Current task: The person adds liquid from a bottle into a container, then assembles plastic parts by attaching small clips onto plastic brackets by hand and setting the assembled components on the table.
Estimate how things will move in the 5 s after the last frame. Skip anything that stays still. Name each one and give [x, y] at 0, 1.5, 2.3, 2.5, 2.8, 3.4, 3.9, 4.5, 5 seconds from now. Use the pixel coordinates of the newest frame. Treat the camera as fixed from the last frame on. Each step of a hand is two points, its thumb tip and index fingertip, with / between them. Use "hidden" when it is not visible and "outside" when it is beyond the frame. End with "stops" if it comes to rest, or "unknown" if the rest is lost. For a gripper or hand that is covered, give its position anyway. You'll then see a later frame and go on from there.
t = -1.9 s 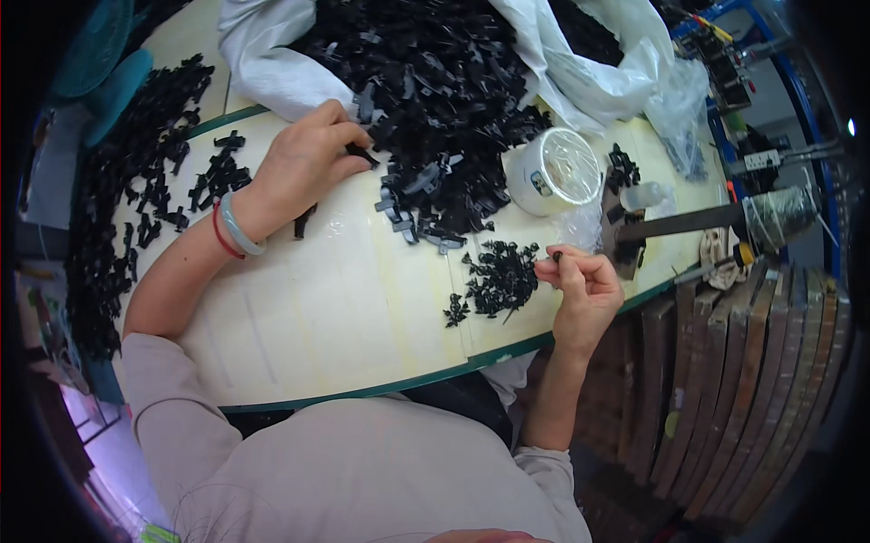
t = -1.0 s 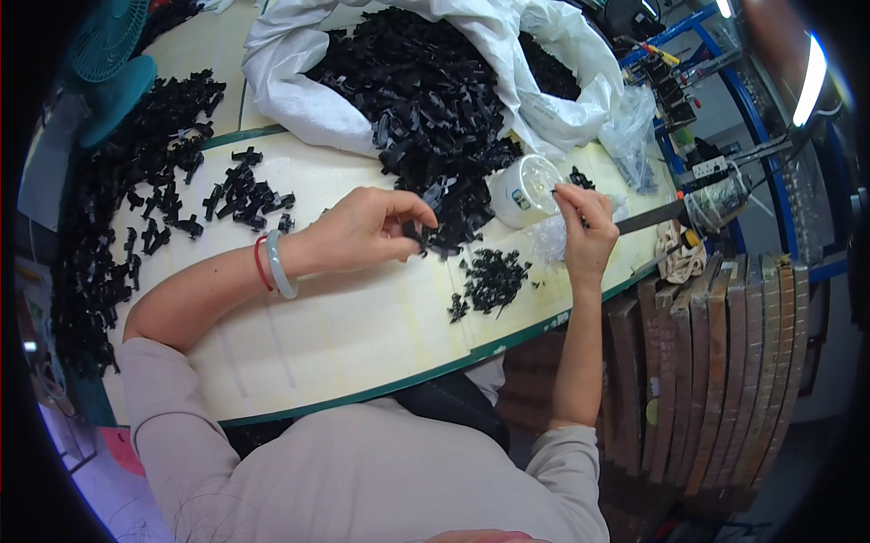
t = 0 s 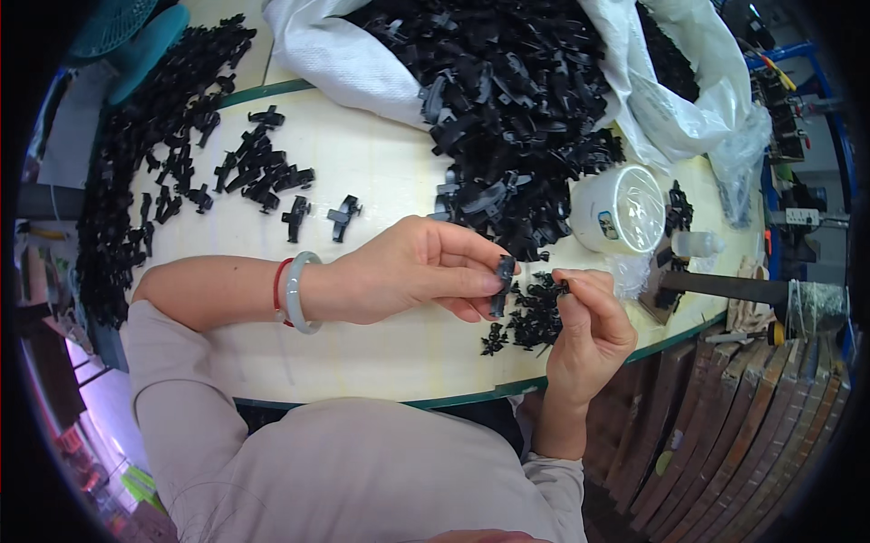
black plastic bracket: [502, 285] [430, 263] hidden hidden hidden [374, 190] stops
black plastic bracket: hidden hidden hidden [444, 216] [454, 234] [470, 281] [493, 291] [487, 298] [445, 281]
small black clip: hidden hidden [606, 298] [597, 302] [605, 294] [627, 210] [529, 288] [501, 287] hidden
left hand: [495, 282]/[507, 277] [414, 263]/[424, 250] [427, 227]/[436, 187] [433, 231]/[441, 199] [439, 233]/[453, 216] [463, 274]/[485, 263] [480, 289]/[496, 275] [474, 295]/[491, 282] [436, 283]/[451, 263]
right hand: [552, 298]/[564, 284] [566, 287]/[587, 271] [600, 308]/[613, 296] [594, 313]/[604, 294] [601, 305]/[612, 290] [639, 222]/[644, 207] [528, 300]/[536, 281] [502, 298]/[512, 282] [533, 297]/[560, 277]

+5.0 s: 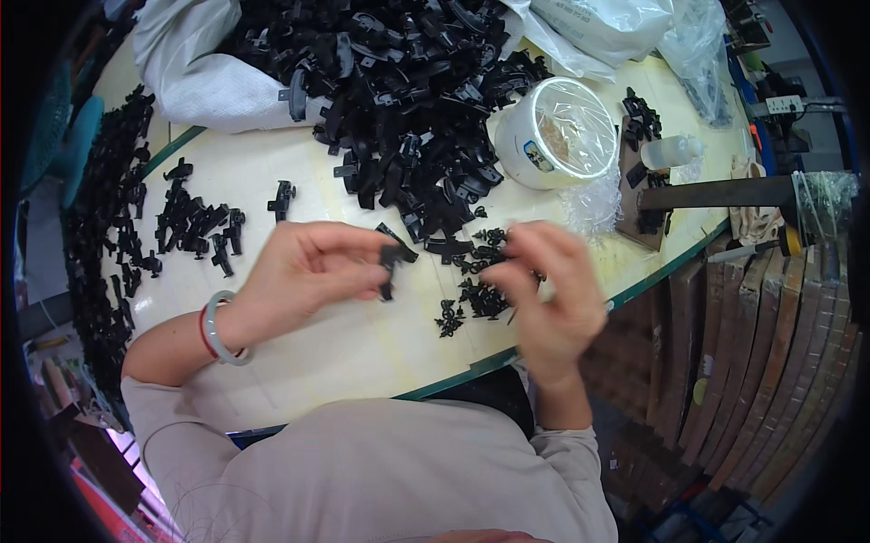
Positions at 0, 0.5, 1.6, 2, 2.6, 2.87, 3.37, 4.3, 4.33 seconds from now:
black plastic bracket: [281, 201] [262, 184] stops
black plastic bracket: [389, 271] [278, 235] [278, 226] stops
black plastic bracket: [397, 243] [397, 243] [392, 295] [414, 281] [423, 279] [428, 281] [429, 263] [384, 261] [369, 255]
small black clip: hidden [557, 229] [570, 243] [588, 230] [577, 141] [580, 178] [449, 251] [396, 249] [381, 243]
left hand: [373, 278]/[388, 252] [274, 227]/[271, 195] [387, 298]/[409, 290] [399, 288]/[423, 268] [413, 288]/[428, 272] [415, 288]/[428, 273] [413, 262]/[435, 252] [393, 277]/[406, 262] [371, 272]/[381, 255]
right hand: [482, 267]/[505, 238] [561, 235]/[561, 227] [574, 254]/[577, 237] [588, 245]/[595, 224] [595, 153]/[592, 135] [582, 193]/[592, 170] [463, 265]/[472, 247] [506, 253]/[515, 232] [525, 249]/[536, 228]

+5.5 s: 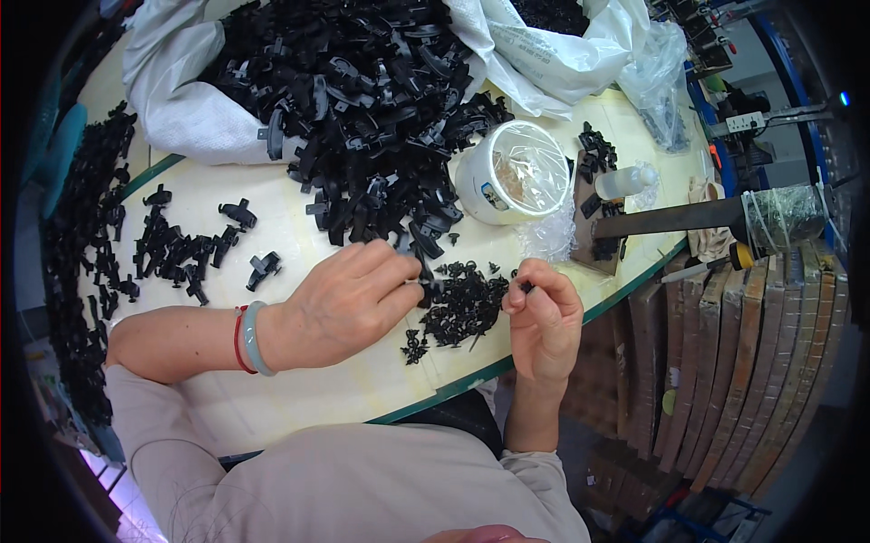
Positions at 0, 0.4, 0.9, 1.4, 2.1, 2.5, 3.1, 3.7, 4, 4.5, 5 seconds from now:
black plastic bracket: [262, 269] [262, 269] [262, 269] [262, 269] [262, 269] [262, 269] [262, 269] [249, 251] stops
black plastic bracket: [427, 291] [423, 281] [422, 273] [415, 284] [431, 276] [431, 277] [428, 271] [242, 273] [243, 283] stops
black plastic bracket: hidden hidden hidden hidden hidden hidden hidden [426, 293] [426, 293] [398, 319] [377, 323]
small black clip: [526, 286] [527, 282] [547, 193] [538, 190] [450, 265] [444, 267] hidden hidden hidden hidden hidden
small black clip: hidden hidden hidden hidden hidden hidden hidden [477, 278] [459, 266] [496, 264] [478, 272]
left hand: [392, 305]/[409, 287] [403, 313]/[416, 289] [400, 316]/[406, 297] [410, 301]/[430, 271] [419, 272]/[442, 261] [419, 274]/[442, 263] [413, 281]/[433, 266] [231, 261]/[226, 239] [392, 315]/[399, 284] [392, 322]/[394, 311] [399, 323]/[405, 319]
right hand: [530, 301]/[535, 277] [533, 291]/[534, 265] [557, 204]/[560, 188] [546, 205]/[542, 182] [458, 275]/[457, 260] [453, 275]/[452, 260] [445, 278]/[445, 268] [489, 289]/[493, 269] [474, 274]/[474, 257] [508, 268]/[501, 261] [491, 275]/[479, 259]

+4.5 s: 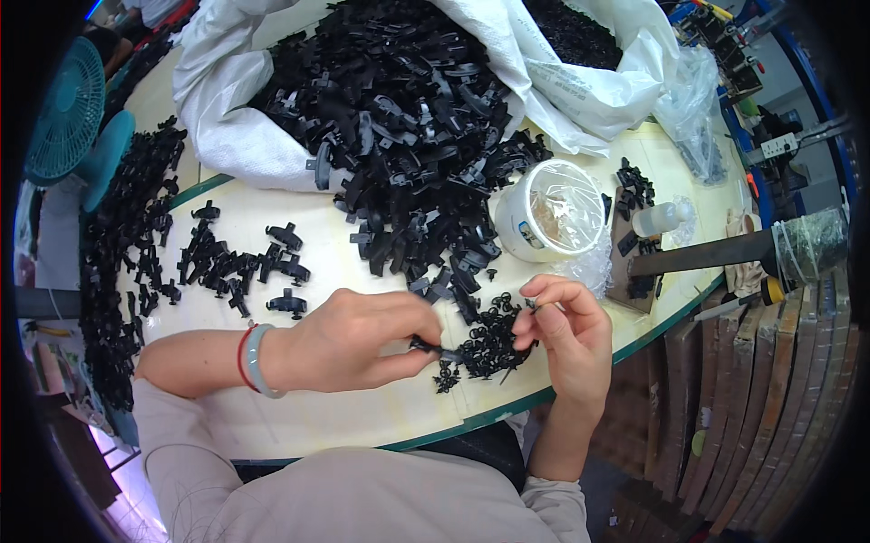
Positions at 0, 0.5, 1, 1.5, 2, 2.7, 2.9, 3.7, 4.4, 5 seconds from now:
black plastic bracket: [432, 350] [411, 353] [407, 329] [417, 362] [413, 346] [425, 337] [436, 349] [435, 338] [454, 332] [449, 335]
small black clip: [530, 303] [512, 310] [446, 329] [448, 345] [501, 304] [573, 243] [535, 304] [573, 211] [502, 309] [458, 319]
left hand: [426, 353]/[429, 343] [432, 355]/[438, 351] [429, 347]/[438, 335] [435, 345]/[440, 354] [423, 374]/[433, 348] [416, 343]/[440, 331] [427, 361]/[447, 354] [426, 334]/[453, 316] [434, 326]/[455, 310] [429, 333]/[451, 316]
right hand: [542, 307]/[535, 300] [525, 313]/[515, 297] [455, 335]/[448, 324] [459, 347]/[448, 333] [511, 327]/[514, 313] [572, 255]/[576, 238] [528, 317]/[539, 298] [584, 221]/[586, 206] [501, 321]/[508, 301] [458, 332]/[464, 318]

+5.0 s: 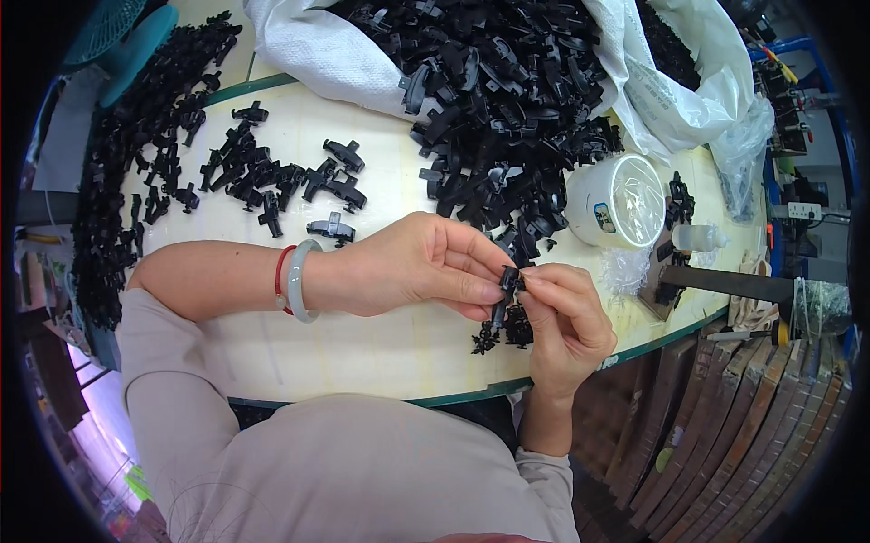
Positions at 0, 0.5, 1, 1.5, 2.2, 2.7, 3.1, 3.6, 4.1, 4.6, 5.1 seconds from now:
black plastic bracket: [504, 295] [480, 294] [345, 232] [345, 232] [345, 232] [345, 232] [345, 232] [345, 232] [345, 232] hidden hidden
black plastic bracket: hidden hidden hidden [441, 179] [443, 187] [438, 194] [494, 279] [500, 279] [496, 284] [446, 278] hidden
small black clip: [521, 281] [500, 280] hidden hidden hidden hidden hidden hidden hidden hidden hidden
small black clip: hidden hidden hidden [586, 291] [663, 228] [633, 205] [608, 264] [525, 274] [511, 271] hidden hidden
left hand: [491, 289]/[509, 276] [474, 290]/[490, 276] [337, 220]/[343, 190] [435, 196]/[439, 168] [440, 202]/[443, 168] [423, 198]/[432, 171] [486, 282]/[507, 263] [489, 277]/[508, 264] [485, 280]/[506, 262] [441, 284]/[454, 259] [386, 232]/[382, 177]
right hand: [515, 294]/[529, 281] [531, 298]/[559, 272] [565, 288]/[563, 270] [591, 298]/[590, 279] [667, 241]/[674, 223] [643, 216]/[645, 203] [609, 278]/[616, 257] [530, 284]/[534, 266] [516, 286]/[519, 271] [538, 286]/[547, 252] [512, 278]/[507, 264]

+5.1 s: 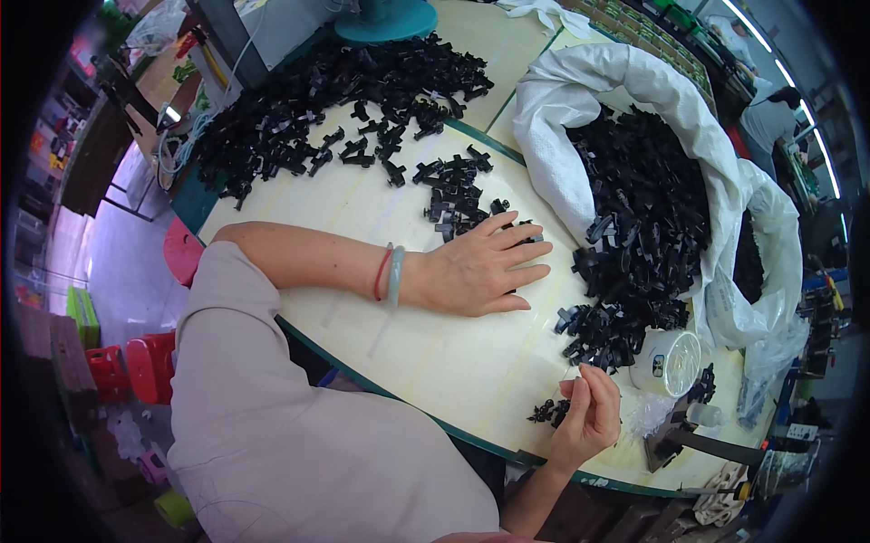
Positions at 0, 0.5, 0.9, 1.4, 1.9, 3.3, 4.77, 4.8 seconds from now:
black plastic bracket: hidden hidden [570, 313] [570, 313] [570, 313] [540, 380] [542, 370] [542, 370]
small black clip: hidden hidden hidden hidden [528, 413] [575, 402] [572, 408] [572, 408]
bunch of black plastic brackets: [462, 197] [414, 123] [421, 106] hidden hidden hidden hidden hidden
left hand: [520, 306]/[544, 269] [459, 180]/[472, 156] [423, 165]/[460, 141] [532, 298]/[559, 283] [567, 329]/[585, 299] [552, 375]/[559, 383] [568, 398]/[562, 409] [568, 398]/[562, 408]
right hand: [580, 381]/[584, 369] [591, 372]/[596, 363] [640, 383]/[647, 379] [603, 423]/[618, 416] [528, 432]/[541, 418] [566, 408]/[593, 400] [564, 416]/[578, 408] [564, 416]/[578, 408]

